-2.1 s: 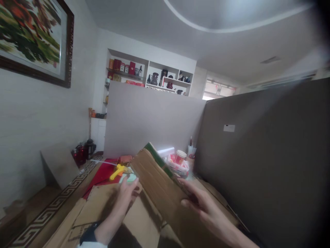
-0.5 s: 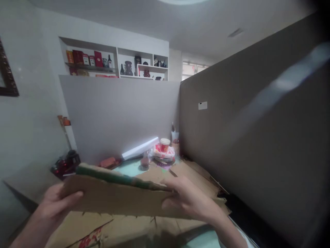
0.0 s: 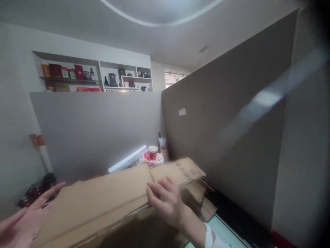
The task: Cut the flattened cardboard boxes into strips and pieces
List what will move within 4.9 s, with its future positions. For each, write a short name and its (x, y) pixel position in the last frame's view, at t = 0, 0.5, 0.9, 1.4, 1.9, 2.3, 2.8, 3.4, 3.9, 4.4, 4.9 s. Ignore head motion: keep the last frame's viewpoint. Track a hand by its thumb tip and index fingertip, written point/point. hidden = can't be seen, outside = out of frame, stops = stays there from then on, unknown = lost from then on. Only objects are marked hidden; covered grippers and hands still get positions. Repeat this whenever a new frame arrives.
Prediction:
folded cardboard strip with printed flap: (121, 196) (126, 193) (129, 191) (138, 189) (138, 188) (138, 188) (138, 190) (140, 195) (146, 196) (147, 194) (146, 210)
right hand: (152, 192)/(145, 194) (161, 176)/(158, 171) (150, 181)/(150, 172) (157, 176)/(156, 173) (157, 174)/(157, 173) (156, 175)/(157, 174) (158, 174)/(158, 173) (162, 174)/(162, 173) (166, 172)/(167, 174) (169, 171)/(169, 173) (164, 175)/(163, 175)

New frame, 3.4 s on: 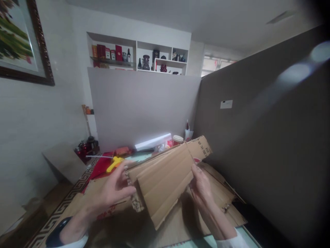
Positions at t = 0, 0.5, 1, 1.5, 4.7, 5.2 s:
folded cardboard strip with printed flap: (168, 176) (171, 178) (173, 176) (169, 190) (152, 192) hidden
red-handled scissors: hidden hidden hidden hidden (198, 176) (209, 180)
left hand: (137, 186)/(138, 165) (142, 180)/(145, 168) (143, 186)/(144, 174) unknown
right hand: (191, 164)/(188, 163) (194, 164)/(193, 166) (201, 164)/(198, 166) (193, 166)/(190, 165) (200, 184)/(200, 182) (201, 174)/(194, 171)

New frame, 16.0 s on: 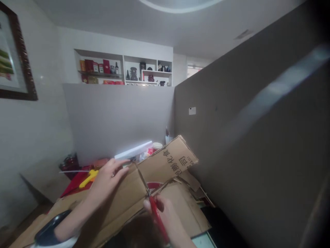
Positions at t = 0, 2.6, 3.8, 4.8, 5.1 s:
folded cardboard strip with printed flap: (126, 193) hidden (135, 182) (128, 175) (129, 174)
red-handled scissors: (154, 207) (157, 200) (155, 192) (150, 190) (154, 196)
right hand: (141, 201)/(149, 209) (150, 185)/(150, 199) (148, 192)/(153, 203) (146, 185)/(142, 197) (151, 182)/(147, 198)

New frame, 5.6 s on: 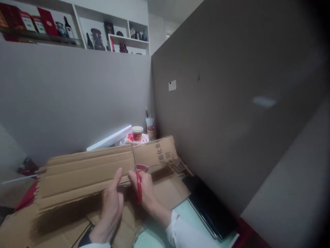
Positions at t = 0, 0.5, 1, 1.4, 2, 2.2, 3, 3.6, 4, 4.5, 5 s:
folded cardboard strip with printed flap: (103, 172) (111, 173) (108, 173) (111, 174) (108, 174) (99, 181) (108, 182) (113, 180) (115, 175) (111, 181) (103, 186)
red-handled scissors: (138, 181) (136, 177) (134, 178) (134, 179) (138, 184) (134, 187) (135, 186) (141, 180) (141, 175) (137, 181) hidden
left hand: (123, 169)/(122, 171) (145, 181)/(145, 183) (141, 183)/(138, 193) (142, 182)/(140, 189) (108, 161)/(108, 152) (116, 157)/(116, 158) (122, 166)/(126, 166) (127, 161)/(130, 164) (128, 154)/(125, 159) (126, 159)/(127, 164) (123, 162)/(119, 166)
right hand: (129, 172)/(135, 186) (127, 178)/(130, 190) (126, 181)/(127, 190) (127, 178)/(127, 189) (127, 176)/(132, 187) (122, 183)/(125, 191) (122, 183)/(123, 181) (126, 182)/(131, 177) (130, 174)/(135, 180) (126, 179)/(132, 189) unknown

